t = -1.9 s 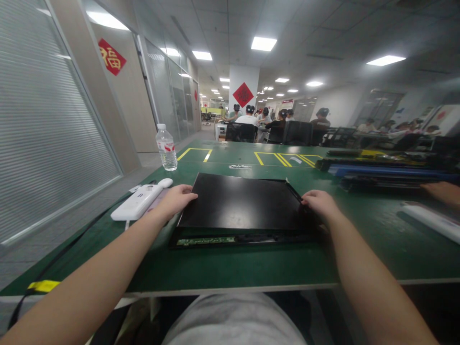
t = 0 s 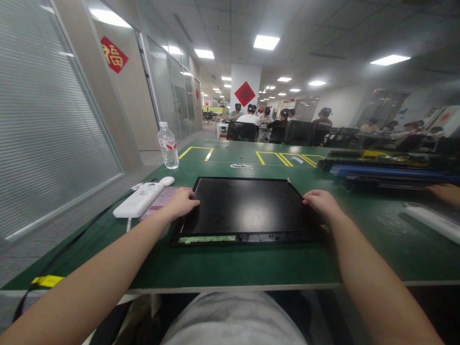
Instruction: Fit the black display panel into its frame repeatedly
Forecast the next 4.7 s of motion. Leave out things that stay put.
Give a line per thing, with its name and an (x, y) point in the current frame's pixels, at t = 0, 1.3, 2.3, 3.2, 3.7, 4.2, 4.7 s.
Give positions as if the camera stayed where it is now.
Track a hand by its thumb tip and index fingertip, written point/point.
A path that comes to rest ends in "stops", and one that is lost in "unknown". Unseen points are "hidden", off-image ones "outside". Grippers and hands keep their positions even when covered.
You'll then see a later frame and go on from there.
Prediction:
left hand: (199, 202)/(198, 202) (200, 203)/(199, 204) (195, 236)/(212, 208) (196, 232)/(217, 209) (196, 230)/(215, 209) (196, 204)/(205, 198) (190, 204)/(205, 198)
right hand: (305, 198)/(303, 199) (304, 199)/(302, 199) (296, 204)/(287, 200) (295, 203)/(288, 201) (296, 203)/(288, 201) (306, 202)/(302, 200) (306, 204)/(302, 203)

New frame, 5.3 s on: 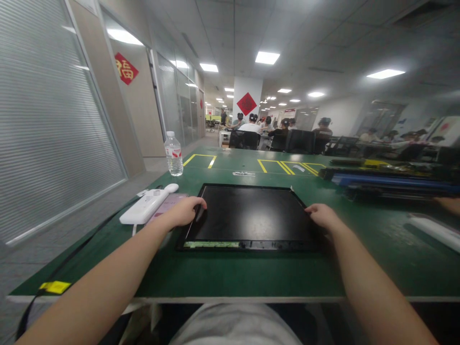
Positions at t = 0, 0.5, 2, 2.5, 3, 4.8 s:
black display panel: (249, 211) (248, 212) (246, 207) (248, 208) (247, 204) (326, 195)
left hand: (192, 212)/(206, 209) (191, 212)/(205, 204) (203, 198)/(199, 189) (206, 202)/(205, 199) (204, 189)/(204, 189) (217, 223)/(219, 210)
right hand: (312, 218)/(303, 213) (311, 217)/(302, 213) (310, 216)/(301, 212) (308, 215)/(301, 212) (305, 214)/(299, 213) (352, 192)/(350, 191)

